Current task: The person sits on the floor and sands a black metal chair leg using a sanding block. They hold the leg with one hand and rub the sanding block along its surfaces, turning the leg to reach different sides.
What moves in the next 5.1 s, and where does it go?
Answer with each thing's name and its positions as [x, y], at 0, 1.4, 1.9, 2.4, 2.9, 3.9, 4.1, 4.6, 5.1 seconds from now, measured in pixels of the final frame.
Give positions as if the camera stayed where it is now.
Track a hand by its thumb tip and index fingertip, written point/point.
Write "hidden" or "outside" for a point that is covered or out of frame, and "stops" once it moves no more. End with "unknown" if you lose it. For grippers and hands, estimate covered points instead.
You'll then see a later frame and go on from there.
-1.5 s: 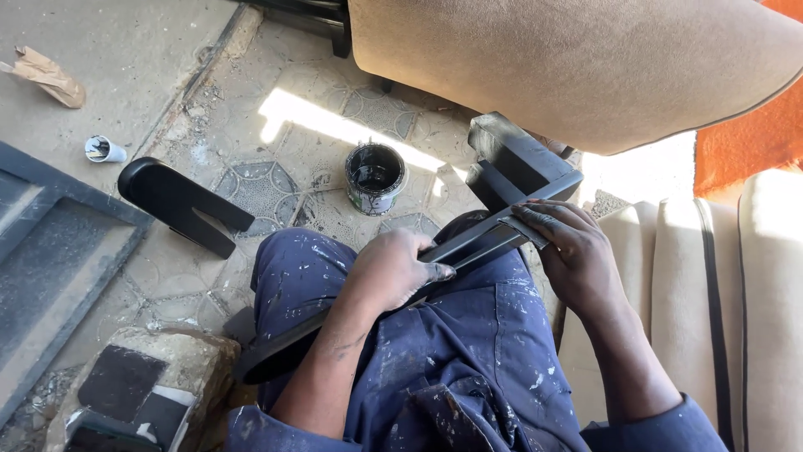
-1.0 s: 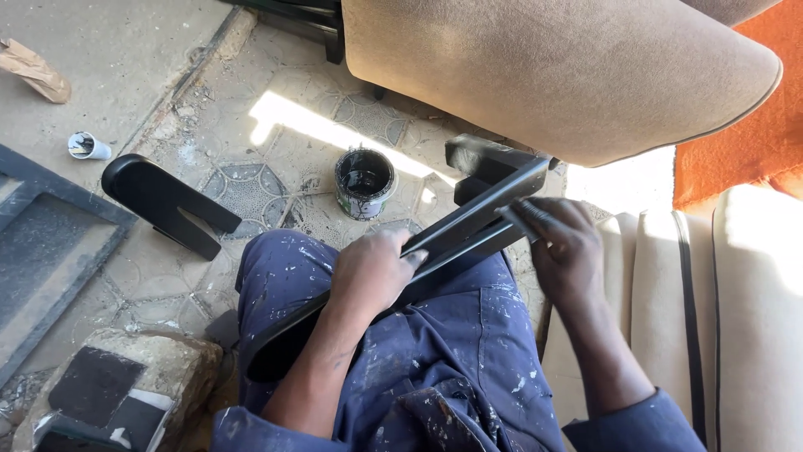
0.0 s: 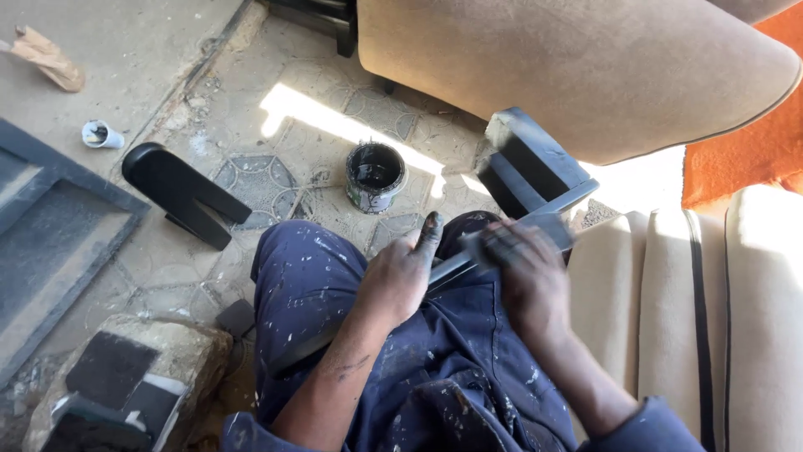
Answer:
black metal chair leg: [457, 264] [478, 245] [473, 249] [520, 226] [517, 233] [491, 261] [489, 264] [507, 253] [515, 244]
dark gray sanding block: [533, 235] [455, 339] [514, 283] [493, 262] [483, 267] [572, 262] [554, 276] [493, 331] [499, 312]
left hand: [438, 218]/[433, 261] [446, 231]/[433, 252] [449, 232]/[430, 248] [434, 233]/[431, 238] [434, 219]/[417, 239] [425, 221]/[446, 250] stops
right hand: [504, 254]/[482, 239] [432, 285]/[443, 297] [503, 239]/[510, 249] [429, 318]/[420, 268] [435, 322]/[410, 299] [587, 225]/[582, 229] [536, 233]/[551, 243] [478, 279]/[477, 288] [493, 265]/[492, 272]

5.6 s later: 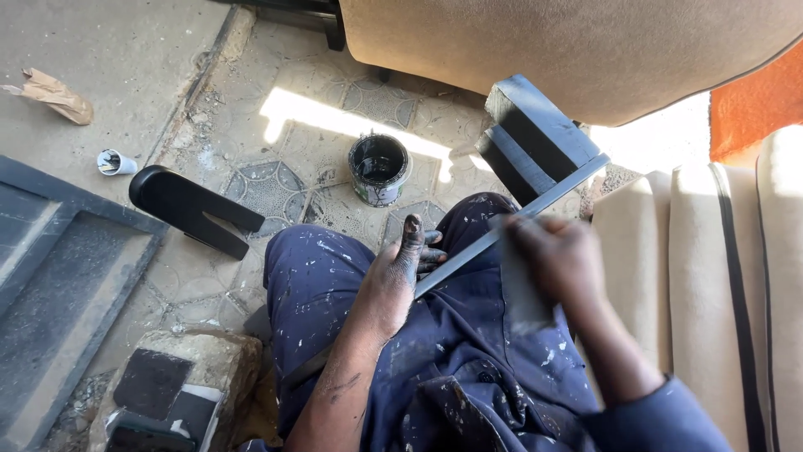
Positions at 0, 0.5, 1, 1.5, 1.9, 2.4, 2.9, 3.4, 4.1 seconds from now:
black metal chair leg: [470, 252] [466, 247] [517, 212] [529, 207] [504, 204] [494, 207] [425, 257] [492, 220] [524, 186]
dark gray sanding block: [522, 276] [516, 267] [462, 255] [471, 245] [473, 211] [423, 252] [458, 232] [415, 275] [484, 241]
left hand: [422, 214]/[440, 239] [416, 210]/[435, 232] [404, 209]/[416, 227] [416, 219]/[422, 229] [420, 254]/[405, 258] [375, 309]/[370, 273] [372, 301]/[358, 283] [426, 287]/[423, 268] [456, 285]/[449, 271]
right hand: [509, 230]/[514, 240] [507, 214]/[513, 234] [448, 295]/[435, 276] [443, 293]/[435, 267] [422, 270]/[436, 258] [436, 267]/[416, 231] [450, 254]/[450, 214] [429, 288]/[400, 261] [509, 246]/[469, 214]

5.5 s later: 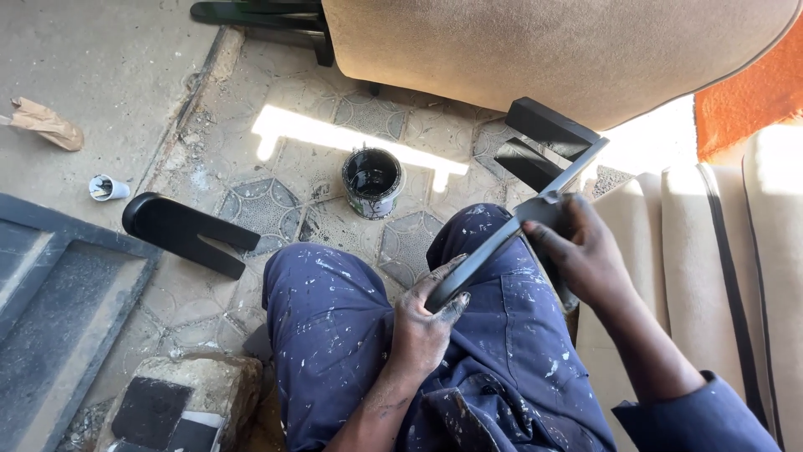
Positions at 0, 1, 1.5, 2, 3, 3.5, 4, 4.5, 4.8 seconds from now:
black metal chair leg: [512, 230] [533, 212] [536, 204] [525, 206] [522, 206] [547, 176] [529, 208] [518, 205] [525, 203]
dark gray sanding block: [545, 226] [509, 266] [477, 251] [469, 249] [463, 255] [514, 207] [465, 263] [460, 262] [465, 255]
left hand: [466, 304]/[462, 262] [471, 303]/[463, 265] [465, 302]/[454, 270] [461, 297]/[450, 277] [462, 296]/[452, 282] [454, 294]/[444, 272] [460, 303]/[450, 281] [454, 298]/[443, 279] [461, 296]/[451, 278]
right hand: [528, 228]/[542, 211] [479, 258]/[500, 260] [488, 274]/[475, 244] [482, 273]/[467, 249] [482, 283]/[462, 261] [509, 236]/[497, 211] [477, 291]/[453, 266] [472, 294]/[453, 267] [480, 281]/[457, 242]

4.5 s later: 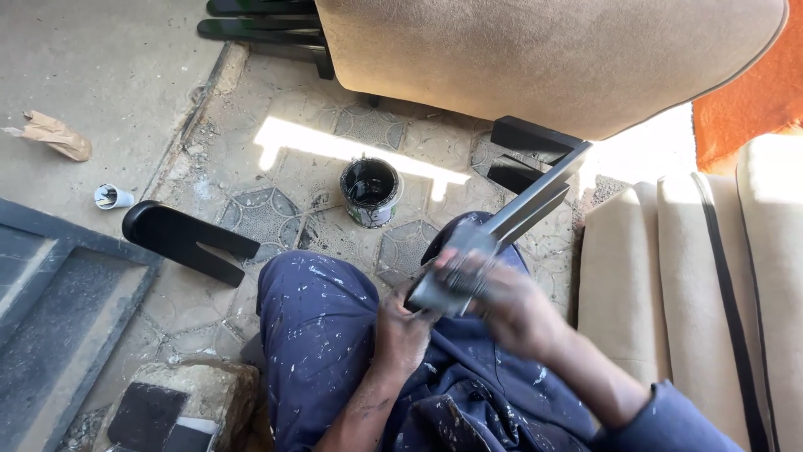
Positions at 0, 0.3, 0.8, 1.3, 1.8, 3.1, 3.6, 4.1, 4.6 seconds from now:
black metal chair leg: [512, 216] [518, 214] [516, 216] [507, 216] [514, 201] [474, 233] [490, 221] [481, 210] [466, 226]
dark gray sanding block: [449, 272] [454, 265] [445, 276] [442, 275] [462, 250] [503, 210] [463, 309] [444, 281] [452, 302]
left hand: [448, 308]/[438, 288] [454, 306]/[446, 288] [447, 311]/[449, 294] [448, 307]/[439, 278] [445, 301]/[435, 277] [449, 292]/[440, 289] [445, 296]/[437, 270] [447, 296]/[438, 285] [438, 290]/[433, 289]
right hand: [461, 303]/[443, 277] [469, 291]/[446, 253] [450, 316]/[430, 277] [464, 294]/[430, 274] [481, 269]/[455, 241] [508, 220]/[487, 206] [471, 314]/[447, 302] [429, 262]/[437, 271] [433, 271]/[442, 298]

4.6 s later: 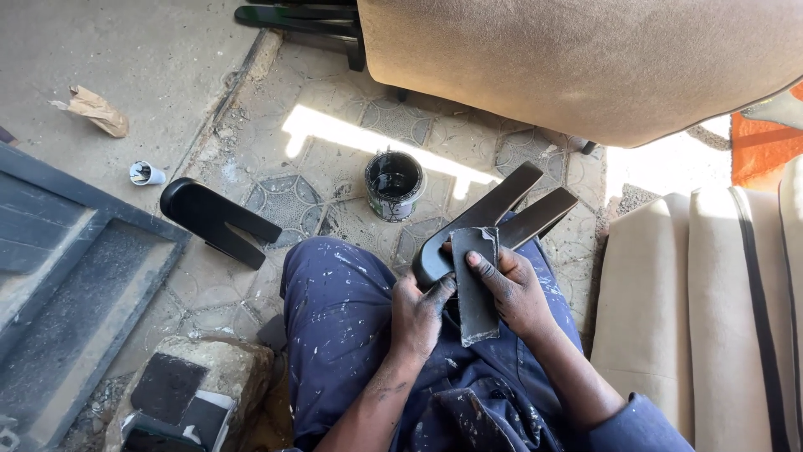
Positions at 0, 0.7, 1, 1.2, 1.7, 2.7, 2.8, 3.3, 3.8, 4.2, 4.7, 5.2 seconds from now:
black metal chair leg: [493, 213] [501, 222] [505, 228] [516, 230] [554, 249] [562, 285] [566, 282] [369, 271] [334, 308] [375, 291] [413, 278] [416, 272]
dark gray sanding block: [476, 286] [519, 303] [544, 298] [562, 290] [613, 319] [638, 352] [644, 341] [598, 244] [553, 219] [613, 237] [583, 237] [577, 239]
left hand: [460, 276]/[454, 275] [485, 262]/[476, 284] [510, 271]/[502, 305] [511, 267]/[506, 294] [520, 276]/[539, 250] [567, 304]/[540, 269] [570, 303]/[541, 264] [492, 277]/[477, 251] [466, 271]/[456, 270] [505, 258]/[502, 259] [525, 247]/[521, 255] [522, 243]/[520, 253]
right hand: [459, 255]/[465, 282] [518, 267]/[516, 289] [545, 264]/[549, 288] [562, 255]/[569, 282] [596, 275]/[613, 310] [621, 335]/[654, 360] [630, 329]/[658, 352] [624, 220]/[616, 240] [581, 195]/[567, 206] [616, 224]/[621, 227] [582, 256]/[585, 227] [573, 251]/[572, 240]

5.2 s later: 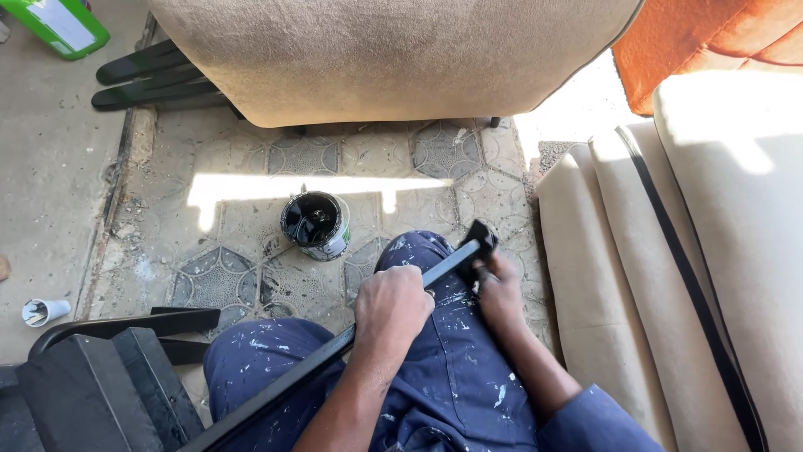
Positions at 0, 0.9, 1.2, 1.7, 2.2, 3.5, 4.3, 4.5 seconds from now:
black metal chair leg: [307, 368] [309, 360] [315, 364] [311, 368] [309, 371] [278, 400] [281, 394] [284, 391]
dark gray sanding block: [476, 251] [463, 242] [463, 240] [474, 232] [463, 247] [444, 302] [449, 253] [448, 267]
left hand: [408, 292]/[413, 299] [411, 280]/[411, 282] [414, 281]/[413, 280] [409, 283]/[410, 287] [408, 283]/[410, 288] [414, 237]/[409, 283] [411, 235]/[412, 273] [416, 236]/[413, 274]
right hand: [476, 263]/[472, 253] [464, 254]/[462, 252] [462, 250]/[457, 248] [471, 239]/[466, 241] [481, 253]/[467, 227] [418, 278]/[438, 289] [465, 258]/[449, 244] [441, 291]/[418, 276]

